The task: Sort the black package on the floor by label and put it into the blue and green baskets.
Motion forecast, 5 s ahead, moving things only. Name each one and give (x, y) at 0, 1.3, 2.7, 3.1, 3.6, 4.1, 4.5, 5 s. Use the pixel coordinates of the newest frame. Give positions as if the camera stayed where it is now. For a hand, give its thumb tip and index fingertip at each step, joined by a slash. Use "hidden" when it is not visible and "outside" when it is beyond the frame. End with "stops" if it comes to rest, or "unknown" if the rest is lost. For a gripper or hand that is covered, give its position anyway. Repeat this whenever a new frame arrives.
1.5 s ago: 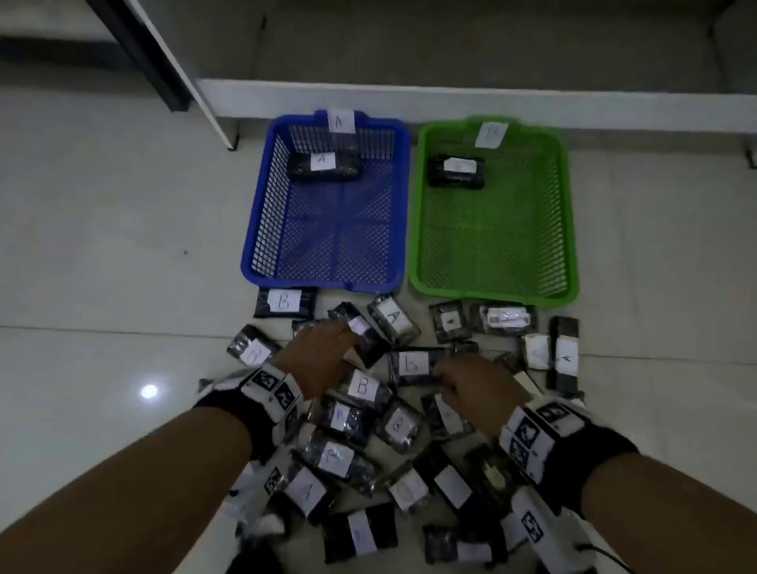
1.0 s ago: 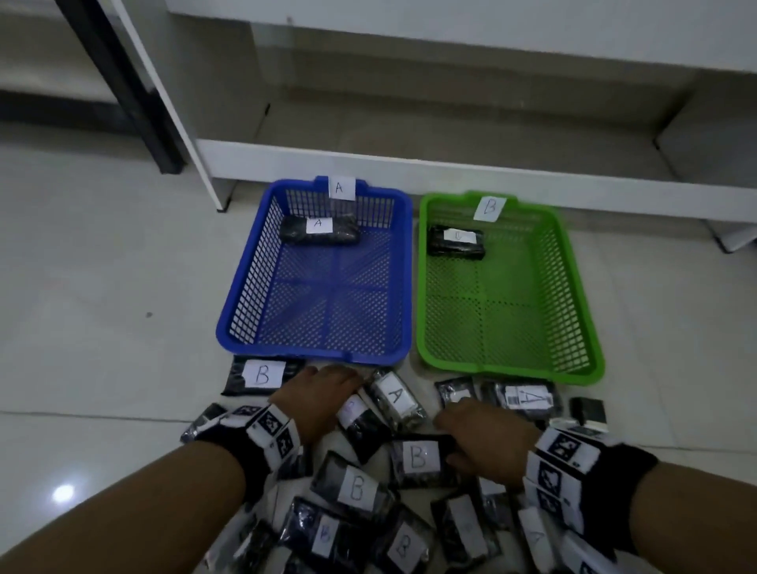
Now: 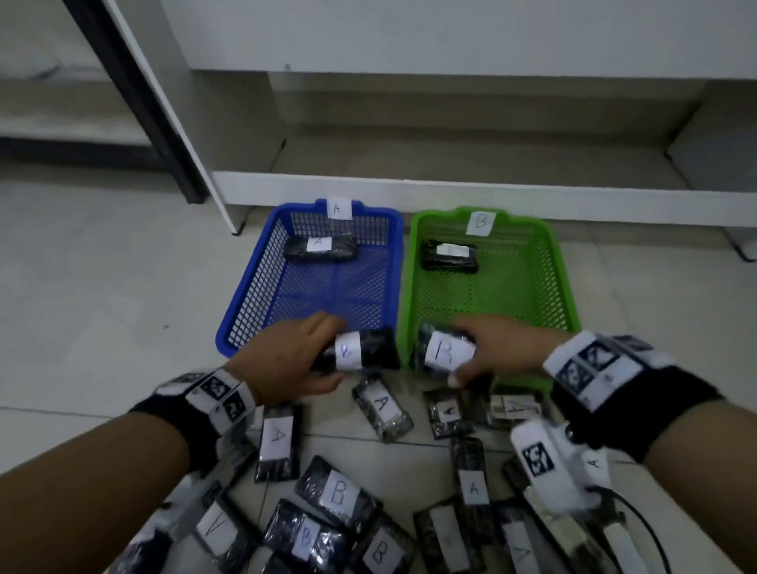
black package with small blue B label: (358, 350) (473, 339) (447, 342) stops
black package with large B label: (450, 352) (512, 322) stops
shiny olive package with A label: (382, 407) hidden (375, 426) (336, 357) (295, 306) (310, 330) (302, 332) (298, 332)
narrow black package with blue A label: (471, 483) (471, 483) (446, 469) (406, 339) (343, 296) (334, 312) (339, 326) (344, 329)
left hand: (345, 380)/(346, 339) (465, 343)/(466, 318) (358, 442)/(366, 403) (325, 387)/(322, 348) (293, 323)/(278, 301) (299, 347)/(290, 326) (299, 325)/(293, 295) (243, 459)/(274, 432)
right hand: (449, 387)/(446, 348) (507, 337)/(514, 343) (446, 501)/(455, 471) (397, 366)/(417, 319) (348, 322)/(346, 303) (349, 328)/(341, 315) (345, 329)/(349, 322) (310, 465)/(308, 430)

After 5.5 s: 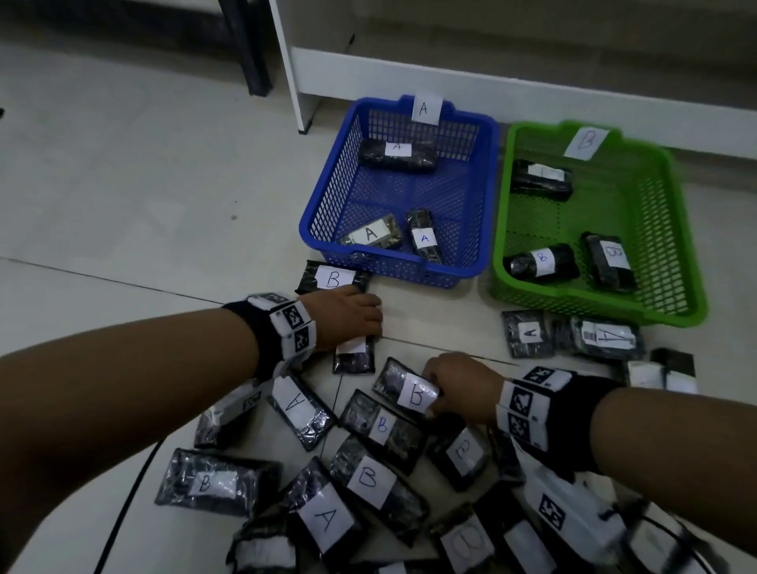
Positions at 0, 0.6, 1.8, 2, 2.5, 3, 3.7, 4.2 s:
flat black package with A label: (354, 352) (397, 306) (379, 193) stops
glossy black package with B label: (409, 389) (488, 286) (524, 207) (521, 220) stops
small dark package with A label: (528, 333) (528, 333) (528, 333) (528, 333) (528, 333) (528, 333) (507, 362) (463, 218)
dark package with barcode A label: (601, 337) (601, 337) (601, 337) (601, 337) (601, 337) (601, 337) (569, 360) (519, 262)
left hand: (349, 333)/(384, 326) (389, 319)/(390, 285) (365, 203)/(359, 191) (369, 201)/(366, 195) (444, 183)/(452, 158) (523, 387)/(551, 371) (496, 372)/(507, 336) (467, 247)/(458, 200)
right hand: (428, 410)/(430, 383) (502, 293)/(504, 277) (532, 218)/(538, 211) (523, 232)/(528, 224) (560, 223)/(559, 201) (657, 373)/(636, 358) (602, 394)/(587, 348) (524, 290)/(523, 244)

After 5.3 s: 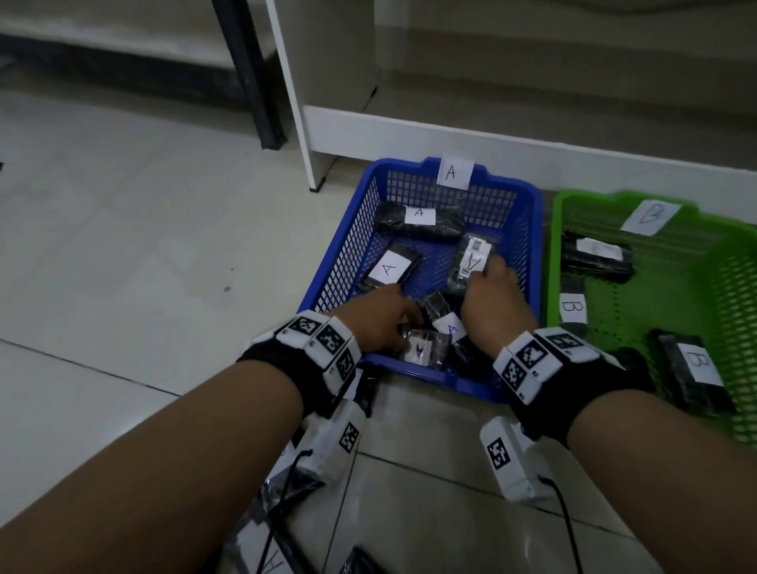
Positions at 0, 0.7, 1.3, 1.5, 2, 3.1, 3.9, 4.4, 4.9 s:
long package with yellow A label: outside outside outside outside (682, 573) (433, 264) (435, 264) (422, 270) (422, 270)
short package with white A label: hidden hidden outside outside outside (491, 302) (487, 312) stops
left hand: (407, 340)/(421, 318) (542, 376)/(551, 367) outside outside (625, 558)/(644, 511) (435, 292)/(416, 259) (421, 309)/(434, 264) (740, 519)/(746, 502) outside
right hand: (482, 299)/(478, 284) (650, 391)/(621, 357) outside outside/(744, 539) outside/(754, 497) (494, 309)/(487, 287) (480, 343)/(477, 299) outside outside

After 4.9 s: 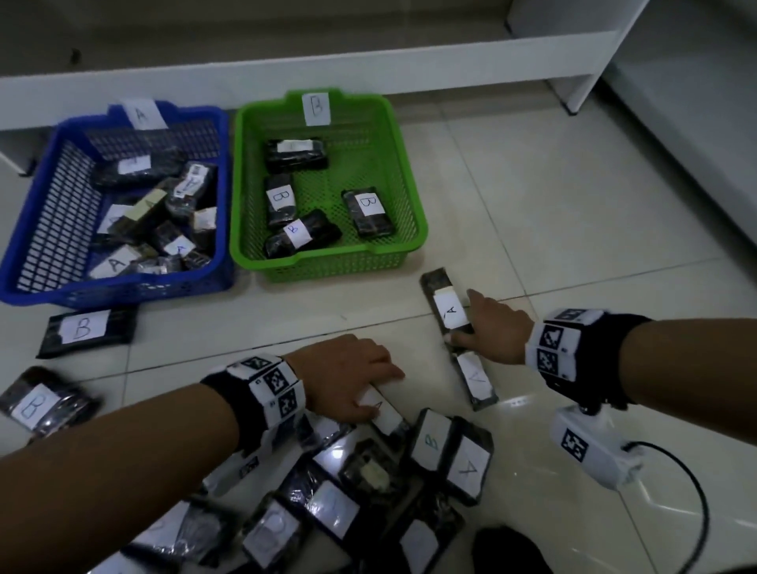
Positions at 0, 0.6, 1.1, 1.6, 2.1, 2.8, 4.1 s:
slim black package with A label: (384, 413) (377, 315) (82, 134) (75, 190) (104, 234) (87, 245) (87, 245)
long black package with white A label: (447, 305) (464, 242) (274, 108) (125, 140) (152, 198) stops
wide black package with B label: (86, 329) (86, 329) (86, 329) (86, 329) (86, 329) (86, 329) (119, 327)
plastic-wrapped black package with B label: (43, 404) (43, 404) (43, 404) (43, 404) (43, 404) (43, 404) (224, 291)
left hand: (380, 410)/(403, 373) (363, 329)/(362, 302) (76, 168)/(53, 142) (68, 206)/(50, 192) (68, 249)/(80, 252) outside (103, 353)/(102, 328)
right hand: (444, 338)/(470, 297) (454, 276)/(481, 253) (270, 158)/(278, 117) (121, 168)/(143, 143) (163, 222)/(173, 193) (59, 359)/(53, 340) (247, 299)/(231, 274)

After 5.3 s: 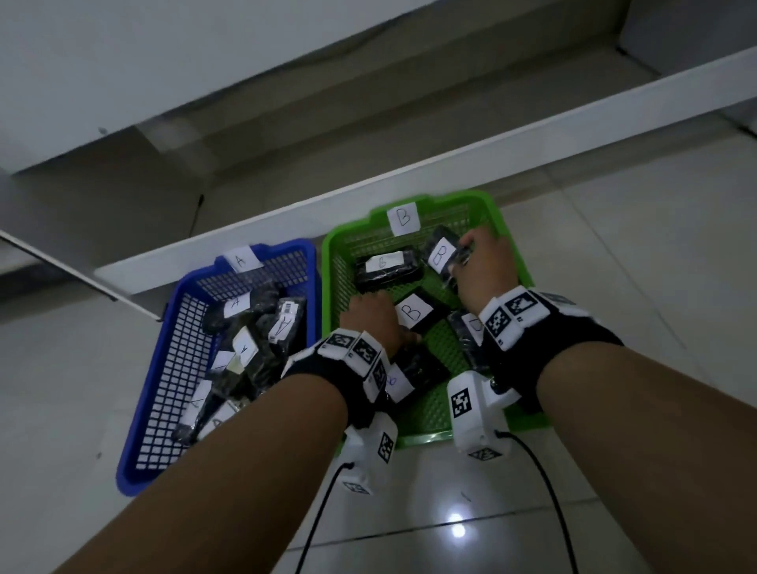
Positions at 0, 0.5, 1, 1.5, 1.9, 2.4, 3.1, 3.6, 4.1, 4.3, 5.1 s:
plastic-wrapped black package with B label: (445, 253) (455, 267) stops
black package with green B label: outside outside outside outside outside outside (489, 395) (484, 394) (479, 393) stops
small slim package with faint A label: outside outside outside outside outside (640, 497) (539, 358) (308, 354) (272, 437) (278, 432) (276, 445)
left hand: (419, 334)/(382, 304) (409, 331)/(412, 320) (431, 352)/(432, 325) outside outside outside/(539, 535) (478, 390)/(463, 373) (237, 420)/(245, 400) (228, 474)/(230, 461) (223, 469)/(230, 453) outside
right hand: (461, 262)/(464, 244) (452, 298)/(453, 303) (457, 308)/(448, 297) outside outside (620, 532)/(637, 473) (543, 374)/(538, 348) (311, 359)/(309, 337) (282, 434)/(274, 422) (292, 417)/(282, 413) outside

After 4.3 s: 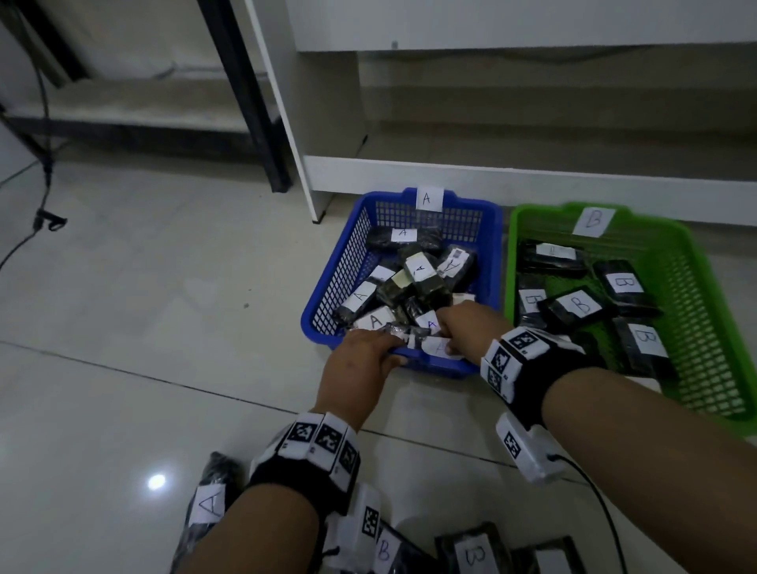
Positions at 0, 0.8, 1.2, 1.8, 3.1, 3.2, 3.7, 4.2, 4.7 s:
small slim package with faint A label: (438, 347) (453, 352) stops
square black package with B label: (473, 553) (473, 553) (480, 561) (577, 371) (607, 368) (606, 368) (636, 387) stops
flat black package with long B label: (549, 559) (549, 559) outside (698, 361) (644, 342) (647, 345) (718, 401) stops
dark package with small yellowish label: outside outside outside outside outside outside outside outside (634, 551)
thick black package with A label: outside outside outside outside outside outside outside outside (729, 521)
left hand: (404, 352)/(405, 343) (510, 564)/(517, 507) outside/(491, 526) (601, 382)/(558, 340) (603, 360)/(611, 341) (604, 358)/(610, 337) (691, 569)/(698, 508) outside outside/(645, 553)
right hand: (455, 340)/(453, 332) outside/(548, 513) outside/(546, 544) (720, 366)/(729, 317) (655, 353)/(640, 350) (658, 353)/(647, 355) outside/(725, 520) outside outside

